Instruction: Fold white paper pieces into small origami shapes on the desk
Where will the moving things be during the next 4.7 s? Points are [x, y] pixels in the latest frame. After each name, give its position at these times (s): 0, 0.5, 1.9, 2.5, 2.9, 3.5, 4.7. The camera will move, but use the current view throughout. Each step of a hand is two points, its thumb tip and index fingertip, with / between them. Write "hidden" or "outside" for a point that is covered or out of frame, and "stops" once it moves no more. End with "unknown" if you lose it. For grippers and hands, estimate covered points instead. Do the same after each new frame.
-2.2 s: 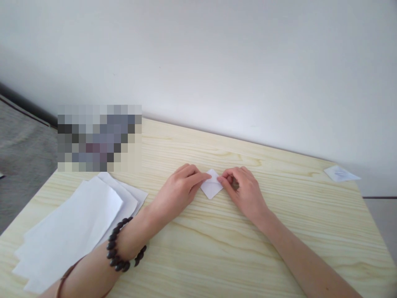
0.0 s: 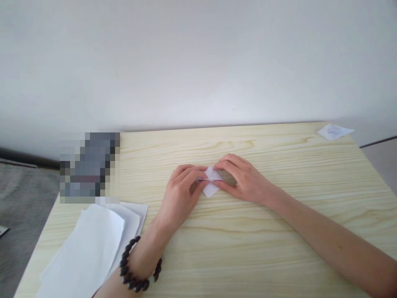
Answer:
small white folded origami paper: [210, 181] [214, 174] [215, 192] [217, 189] [211, 180] [217, 182] [209, 174]
left hand: [207, 180]/[208, 180] [211, 182]/[203, 175] [219, 187]/[219, 185] [218, 186]/[215, 180] [210, 180]/[204, 172] [206, 185]/[212, 185] [203, 179]/[200, 182]
right hand: [215, 184]/[213, 173] [221, 180]/[224, 178] [220, 188]/[234, 193] [224, 182]/[220, 178] [223, 186]/[228, 187] [225, 178]/[220, 181] [220, 175]/[223, 177]

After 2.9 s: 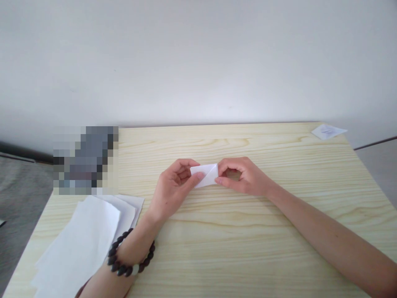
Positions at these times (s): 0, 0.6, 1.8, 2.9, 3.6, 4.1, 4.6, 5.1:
left hand: [204, 175]/[199, 168] [200, 180]/[206, 180] [197, 175]/[195, 178] [197, 172]/[201, 170] [196, 171]/[200, 167] [192, 172]/[202, 167] [199, 179]/[205, 169] [204, 180]/[207, 169]
right hand: [217, 181]/[221, 182] [219, 174]/[214, 176] [214, 171]/[218, 173] [213, 171]/[218, 173] [211, 169]/[218, 172] [213, 170]/[213, 172] [219, 176]/[212, 172] [218, 175]/[211, 173]

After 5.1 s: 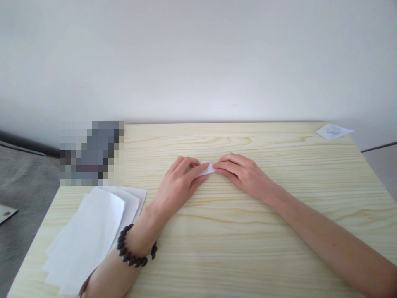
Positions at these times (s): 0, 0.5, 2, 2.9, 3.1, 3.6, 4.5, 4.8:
small white folded origami paper: [208, 170] [212, 176] [207, 180] [206, 180] [207, 176] [208, 172] [211, 176] [211, 174]
left hand: [205, 176]/[209, 165] [208, 181]/[212, 178] [205, 175]/[208, 185] [212, 184]/[213, 191] [213, 180]/[212, 186] [209, 174]/[210, 159] [209, 182]/[216, 163] [205, 181]/[208, 164]
right hand: [219, 171]/[212, 170] [216, 180]/[215, 181] [217, 183]/[237, 190] [218, 188]/[227, 196] [218, 185]/[229, 193] [217, 182]/[225, 190] [218, 178]/[222, 185] [216, 177]/[220, 186]

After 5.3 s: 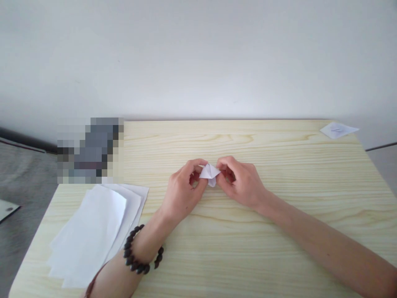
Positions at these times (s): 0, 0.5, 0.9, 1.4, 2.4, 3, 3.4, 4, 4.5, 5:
small white folded origami paper: [210, 174] [208, 174] [208, 175] [209, 175] [210, 178] [213, 188] [212, 180] [213, 182] [213, 183] [213, 190]
left hand: [203, 176]/[207, 165] [210, 175]/[207, 163] [211, 174]/[209, 162] [211, 176]/[209, 169] [214, 186]/[213, 187] [220, 192]/[215, 196] [215, 180]/[213, 185] [213, 175]/[213, 178] [212, 176]/[209, 181] [212, 187]/[211, 190]
right hand: [220, 173]/[216, 171] [220, 177]/[211, 179] [220, 176]/[211, 179] [214, 179]/[216, 175] [215, 181]/[226, 190] [214, 181]/[224, 189] [217, 176]/[224, 186] [217, 183]/[228, 189] [216, 179]/[219, 182] [215, 190]/[216, 188]

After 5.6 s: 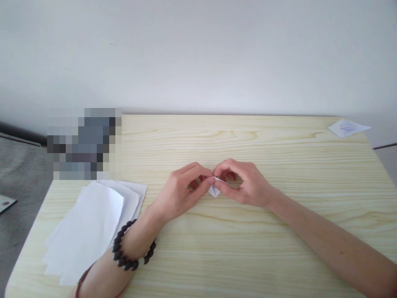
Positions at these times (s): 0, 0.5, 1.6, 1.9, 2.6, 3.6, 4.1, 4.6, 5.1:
small white folded origami paper: [215, 187] [223, 195] [218, 192] [216, 187] [209, 179] [216, 171] [217, 174] [219, 164] [218, 159]
left hand: [212, 181]/[214, 184] [218, 190]/[219, 193] [216, 185]/[219, 189] [215, 180]/[217, 183] [207, 174]/[208, 173] [209, 165]/[207, 168] [209, 174]/[207, 174] [208, 162]/[205, 166] [213, 164]/[208, 157]
right hand: [216, 185]/[217, 181] [222, 194]/[225, 190] [222, 190]/[226, 186] [218, 184]/[220, 180] [213, 176]/[211, 171] [209, 169]/[211, 164] [210, 173]/[212, 170] [215, 160]/[218, 157] [214, 155]/[218, 153]

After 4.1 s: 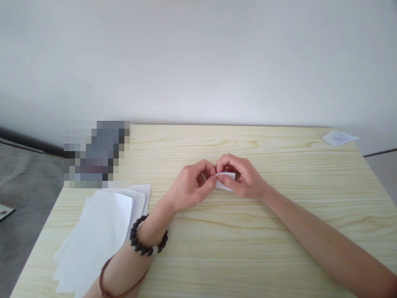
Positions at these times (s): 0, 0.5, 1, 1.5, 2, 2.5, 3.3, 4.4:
small white folded origami paper: [225, 180] [226, 171] [225, 167] [220, 163] [214, 152] [213, 159] [213, 162] [213, 165]
left hand: [217, 180]/[215, 180] [216, 169]/[212, 173] [220, 171]/[216, 165] [211, 163]/[209, 162] [198, 153]/[193, 155] [211, 168]/[203, 156] [208, 162]/[206, 161] [214, 168]/[214, 170]
right hand: [218, 180]/[219, 177] [223, 167]/[225, 165] [222, 162]/[225, 161] [223, 158]/[228, 157] [230, 150]/[233, 151] [223, 162]/[229, 159] [219, 170]/[228, 164] [218, 165]/[222, 164]

